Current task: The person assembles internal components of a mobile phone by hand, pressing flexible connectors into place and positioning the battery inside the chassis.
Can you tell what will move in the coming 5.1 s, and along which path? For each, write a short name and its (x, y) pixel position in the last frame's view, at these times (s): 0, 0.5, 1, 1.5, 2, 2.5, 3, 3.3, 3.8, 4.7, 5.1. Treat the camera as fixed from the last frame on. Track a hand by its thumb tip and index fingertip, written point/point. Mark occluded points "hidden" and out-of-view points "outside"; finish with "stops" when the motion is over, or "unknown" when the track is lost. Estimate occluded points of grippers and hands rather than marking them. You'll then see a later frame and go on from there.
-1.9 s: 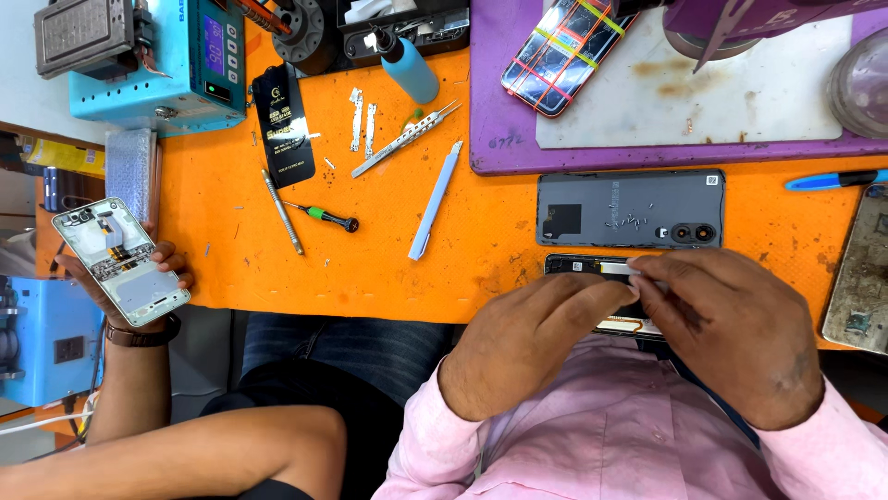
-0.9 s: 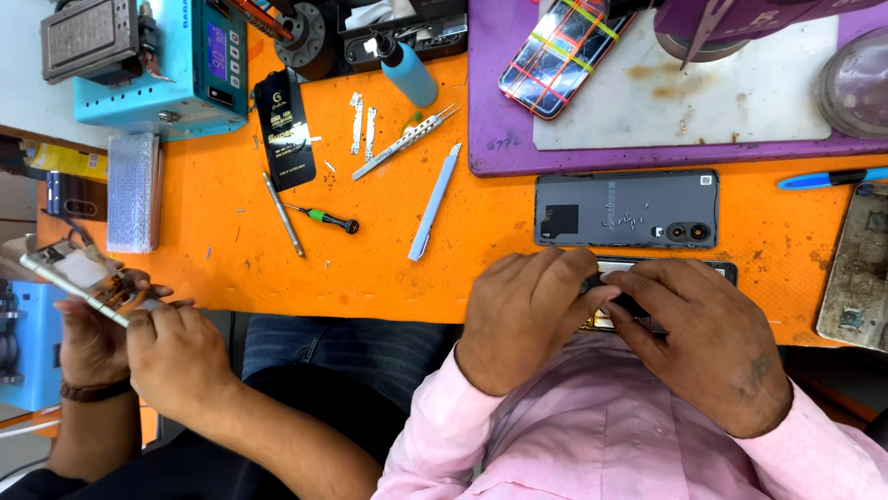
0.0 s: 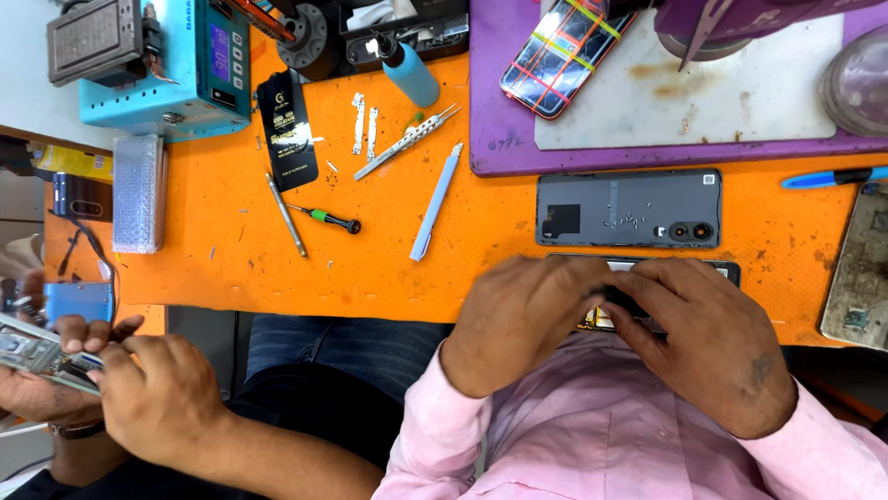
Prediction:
black precision screwdriver: (587, 282) (583, 283) (582, 291) (532, 297) (530, 305) (533, 303) (536, 302) (538, 301) (535, 301) (528, 302) (512, 292)
left hand: (598, 304)/(606, 271) (603, 291)/(589, 254) (601, 300)/(593, 259) (567, 317)/(536, 263) (558, 326)/(540, 273) (544, 330)/(557, 299) (556, 319)/(533, 298) (552, 317)/(536, 290) (546, 340)/(552, 297) (544, 314)/(540, 277) (538, 305)/(516, 266)
right hand: (612, 314)/(616, 276) (609, 312)/(614, 276) (605, 313)/(609, 275) (641, 261)/(636, 240) (625, 282)/(622, 259) (606, 333)/(610, 279) (607, 342)/(607, 276) (606, 341)/(607, 275) (607, 345)/(610, 275) (600, 341)/(603, 273) (601, 338)/(606, 273)

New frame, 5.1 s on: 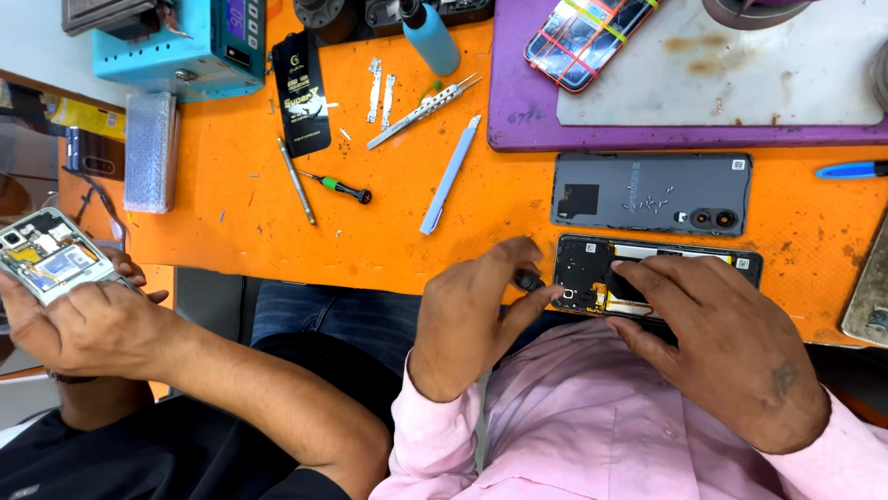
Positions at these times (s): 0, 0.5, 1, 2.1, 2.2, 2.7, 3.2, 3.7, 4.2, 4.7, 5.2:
black precision screwdriver: (527, 279) (538, 292) (552, 286) hidden hidden hidden (554, 284) (563, 283) (580, 299) (574, 290) (537, 281)
left hand: (554, 294)/(533, 253) (569, 305)/(543, 257) (581, 300)/(555, 251) (578, 338)/(597, 314) (592, 305)/(584, 276) (594, 301)/(579, 270) (584, 294)/(561, 261) (590, 295)/(571, 255) (575, 312)/(575, 281) (591, 307)/(574, 266) (569, 294)/(536, 252)
right hand: (616, 332)/(627, 265) (607, 330)/(616, 270) (658, 259)/(662, 244) (626, 315)/(626, 275) (622, 316)/(624, 277) (611, 322)/(619, 274) (610, 321)/(621, 277) (616, 322)/(619, 276) (608, 322)/(621, 277) (600, 321)/(609, 286) (583, 318)/(589, 298)

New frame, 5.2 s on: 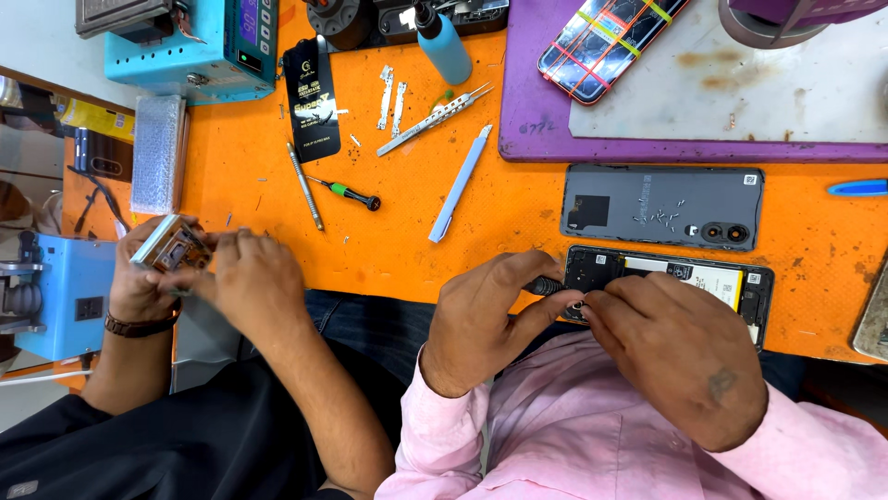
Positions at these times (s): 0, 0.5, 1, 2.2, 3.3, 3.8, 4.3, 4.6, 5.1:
black precision screwdriver: (545, 286) (519, 274) (585, 311) hidden hidden hidden hidden (589, 313) (560, 304)
left hand: (576, 300)/(545, 258) (550, 278)/(515, 246) (613, 328)/(593, 280) (625, 326)/(603, 300) (597, 345)/(623, 317) (605, 344)/(634, 313) (617, 333)/(611, 296) (621, 330)/(594, 288) (598, 321)/(567, 278)
right hand: (589, 324)/(595, 304) (581, 327)/(595, 312) (681, 220)/(694, 214) (628, 348)/(642, 318) (620, 347)/(634, 312) (622, 347)/(635, 313) (618, 346)/(629, 311) (616, 343)/(628, 309) (669, 243)/(677, 234)

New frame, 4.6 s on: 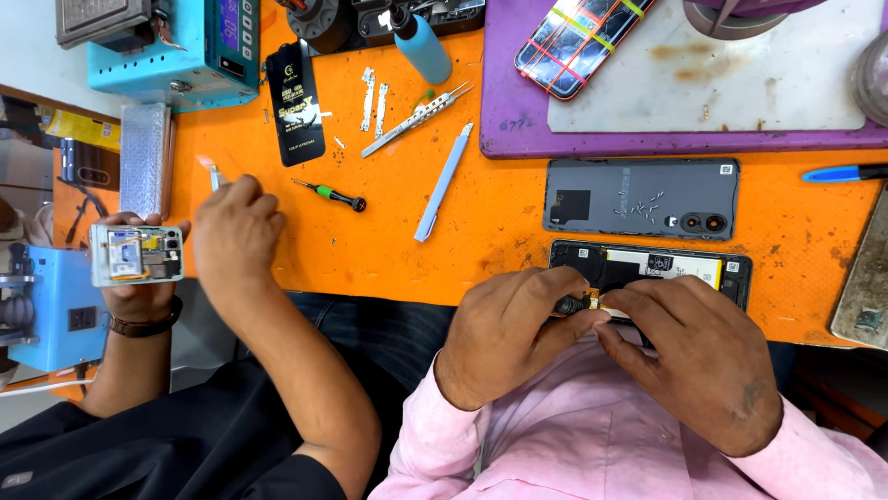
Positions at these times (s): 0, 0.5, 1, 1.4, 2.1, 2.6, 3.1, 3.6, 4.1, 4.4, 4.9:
black precision screwdriver: (570, 304) (543, 297) hidden hidden hidden (570, 306) (569, 305) (564, 297) (559, 295) (555, 294) (550, 291)
left hand: (602, 320)/(574, 279) (581, 312)/(549, 270) (564, 331)/(577, 304) (572, 335)/(593, 308) (584, 334)/(577, 300) (587, 320)/(574, 281) (586, 319)/(573, 286) (571, 316)/(567, 275) (570, 326)/(571, 291) (558, 337)/(576, 304) (584, 313)/(549, 267)
right hand: (602, 334)/(613, 300) (649, 234)/(656, 224) (635, 272)/(644, 249) (597, 334)/(608, 295) (595, 330)/(618, 302) (592, 332)/(615, 301) (590, 328)/(613, 291) (591, 333)/(604, 274) (590, 333)/(603, 274) (589, 330)/(602, 275) (593, 320)/(601, 300)

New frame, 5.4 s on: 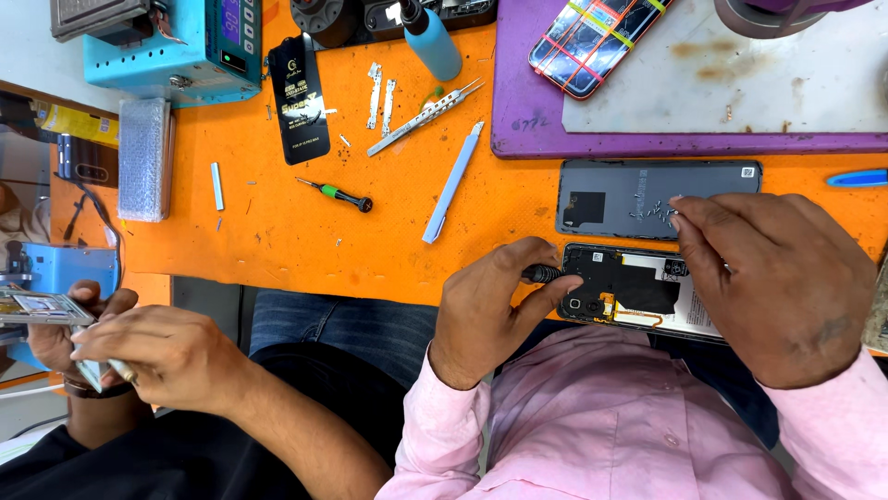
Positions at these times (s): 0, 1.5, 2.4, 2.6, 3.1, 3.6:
black precision screwdriver: (542, 274) (570, 270) (565, 272) (560, 269) (546, 270) (517, 201)
left hand: (577, 283)/(541, 246) (594, 276)/(580, 245) (582, 280)/(566, 253) (583, 273)/(560, 245) (586, 284)/(550, 251) (514, 219)/(502, 212)
right hand: (678, 220)/(686, 204) (606, 302)/(609, 260) (604, 301)/(606, 262) (604, 299)/(607, 260) (603, 302)/(614, 266) (673, 230)/(671, 203)

